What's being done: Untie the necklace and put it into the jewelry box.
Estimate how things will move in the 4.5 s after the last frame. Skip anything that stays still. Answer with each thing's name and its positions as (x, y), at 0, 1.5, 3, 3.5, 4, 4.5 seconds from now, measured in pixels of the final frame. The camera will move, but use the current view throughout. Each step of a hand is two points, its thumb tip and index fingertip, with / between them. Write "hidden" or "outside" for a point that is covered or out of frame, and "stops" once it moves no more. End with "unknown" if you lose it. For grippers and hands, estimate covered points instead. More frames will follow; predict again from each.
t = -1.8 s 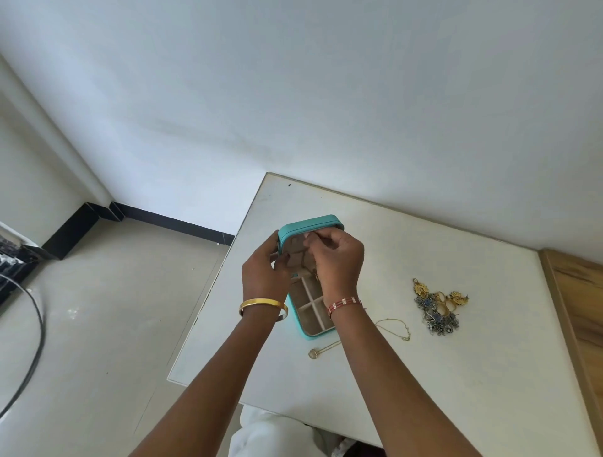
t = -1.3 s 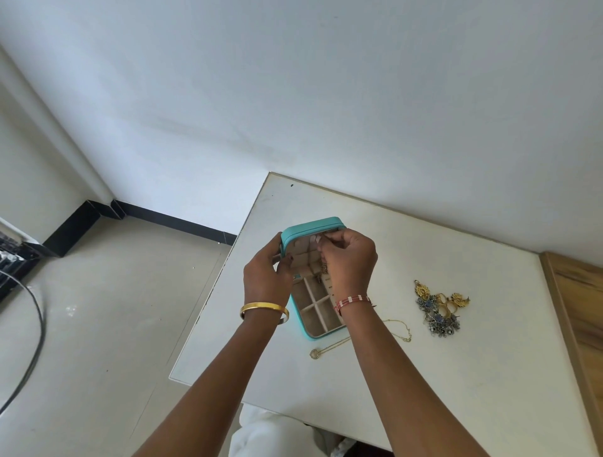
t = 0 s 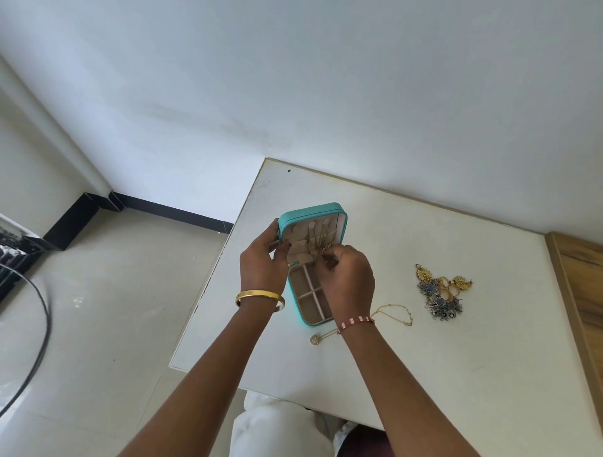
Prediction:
teal jewelry box: (312, 262) (313, 262) (316, 264) (331, 262) (338, 256) (338, 256)
gold necklace with dark charms: (321, 250) (320, 247) (338, 249) stops
thin gold pendant necklace: (335, 331) (335, 331) (335, 331) (335, 331) (335, 331) (367, 322)
left hand: (289, 239)/(279, 215) (289, 271)/(275, 244) (288, 272)/(273, 244) (298, 280)/(296, 252) (290, 292)/(292, 272) (330, 326)/(345, 322)
right hand: (317, 255)/(324, 254) (319, 258)/(315, 253) (351, 272)/(353, 256) (359, 283)/(359, 274) (390, 303)/(386, 293) (402, 358)/(396, 342)

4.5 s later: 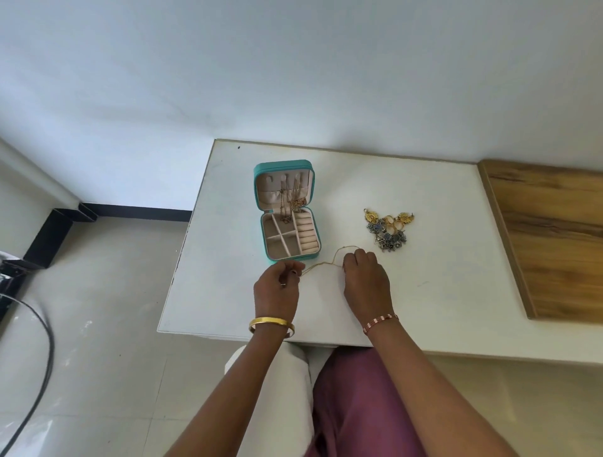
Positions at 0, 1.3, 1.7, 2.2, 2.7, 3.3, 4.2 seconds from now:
thin gold pendant necklace: (322, 264) (392, 381) (410, 378) (412, 425) (428, 445) outside outside
left hand: (289, 272)/(302, 266) (342, 268)/(361, 301) (303, 307)/(315, 364) (328, 344)/(354, 371) (349, 346)/(387, 365) (426, 388)/(447, 414) (400, 384)/(445, 447)
right hand: (359, 289)/(351, 276) (437, 259)/(484, 335) (577, 234)/outside outside (579, 343)/(498, 269) (587, 445)/(483, 263) (444, 426)/(407, 402)

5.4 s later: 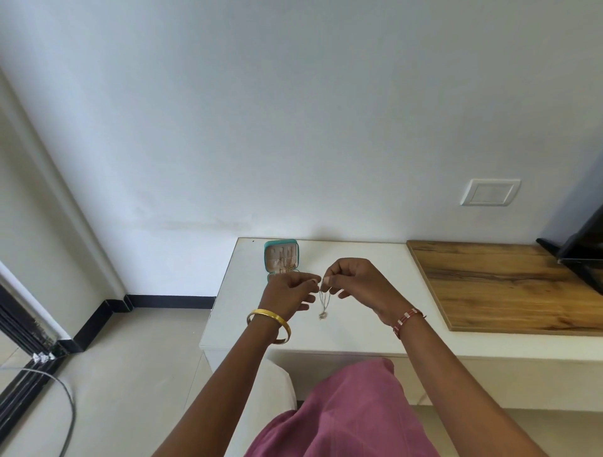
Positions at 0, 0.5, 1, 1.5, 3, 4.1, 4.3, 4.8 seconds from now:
thin gold pendant necklace: (323, 300) (332, 302) (325, 297) (314, 280) (290, 265) (276, 264) stops
left hand: (313, 278)/(319, 276) (324, 285)/(330, 288) (318, 279)/(325, 287) (298, 263)/(299, 268) (270, 268)/(279, 267) (265, 264)/(263, 253) stops
right hand: (326, 280)/(325, 282) (325, 284)/(323, 284) (327, 281)/(326, 285) (339, 264)/(345, 271) (293, 249)/(289, 249) (269, 251)/(268, 251) (268, 251)/(269, 249) (274, 247)/(277, 247)

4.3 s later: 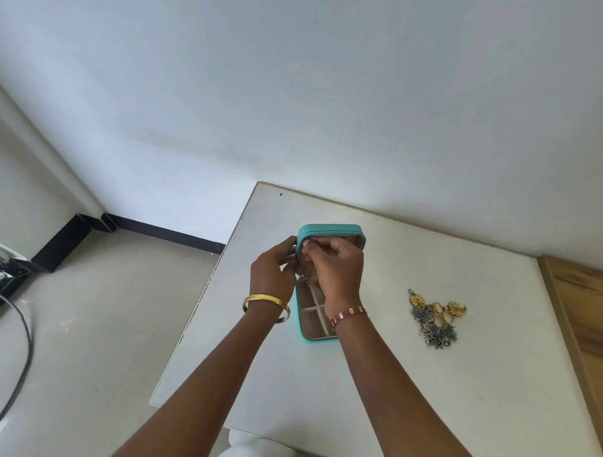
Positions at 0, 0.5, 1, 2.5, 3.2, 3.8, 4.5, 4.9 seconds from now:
thin gold pendant necklace: (312, 273) (315, 272) (308, 271) (316, 272) (328, 263) (327, 262) (334, 267) (312, 264)
right hand: (307, 241)/(308, 237) (318, 235)/(323, 233) (307, 238)/(308, 236) (323, 238)/(327, 235) (330, 237)/(325, 235) (334, 241)/(330, 240) (348, 261)/(344, 254) (310, 268)/(318, 260)

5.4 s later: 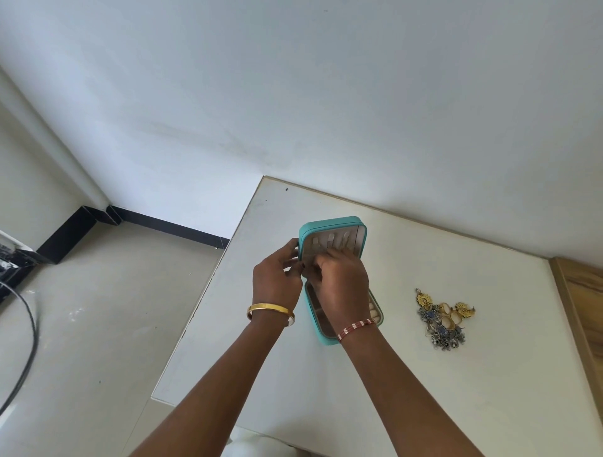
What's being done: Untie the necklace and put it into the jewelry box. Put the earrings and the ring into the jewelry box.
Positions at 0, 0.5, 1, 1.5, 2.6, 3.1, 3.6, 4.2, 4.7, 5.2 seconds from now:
teal jewelry box: (335, 279) (338, 280) (355, 286) (369, 291) (384, 307) stops
thin gold pendant necklace: (331, 269) (344, 276) stops
wide gold ring: (447, 321) (447, 321) (447, 321) (447, 321) (448, 321) (445, 340) (436, 354) (415, 365) (399, 331) (378, 333)
left hand: (300, 262)/(293, 236) (305, 267)/(295, 240) (313, 300)/(319, 281) (321, 309)/(322, 291) (426, 349)/(445, 341) (419, 353)/(429, 340) (428, 356)/(432, 344) (404, 362)/(409, 352) (327, 329)/(315, 310) (325, 340)/(323, 316)
right hand: (305, 278)/(313, 267) (372, 283)/(373, 274) (382, 317)/(380, 307) (397, 324)/(394, 314) (460, 321)/(452, 317) (456, 340)/(448, 330) (441, 356)/(437, 349) (417, 370)/(420, 361) (403, 331)/(400, 320) (388, 342)/(381, 333)

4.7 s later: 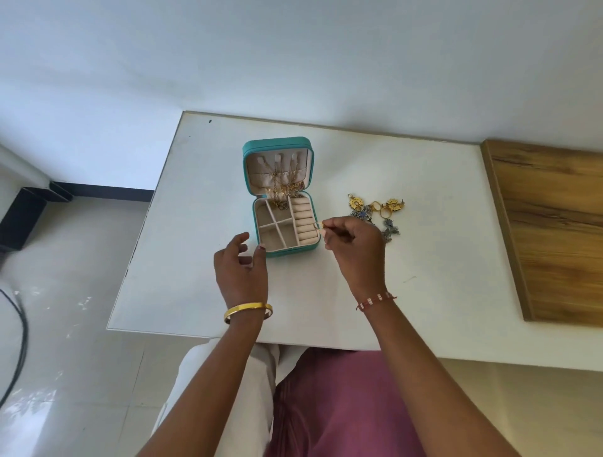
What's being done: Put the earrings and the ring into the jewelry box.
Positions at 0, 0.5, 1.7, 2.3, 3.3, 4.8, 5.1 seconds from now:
wide gold ring: (322, 231) (308, 238) (308, 247) stops
thin gold ring: (357, 237) (357, 237) (357, 237) (361, 245) (331, 268) (311, 254) (310, 256)
left hand: (258, 243)/(246, 229) (259, 253)/(255, 233) (260, 262)/(255, 240) (259, 261)/(255, 241) (295, 278)/(302, 265) (282, 297)/(288, 272) (283, 297)/(289, 272)
right hand: (326, 230)/(324, 221) (319, 244)/(312, 237) (355, 243)/(352, 230) (362, 246)/(361, 240) (325, 270)/(332, 268) (320, 266)/(314, 259) (318, 268)/(313, 256)

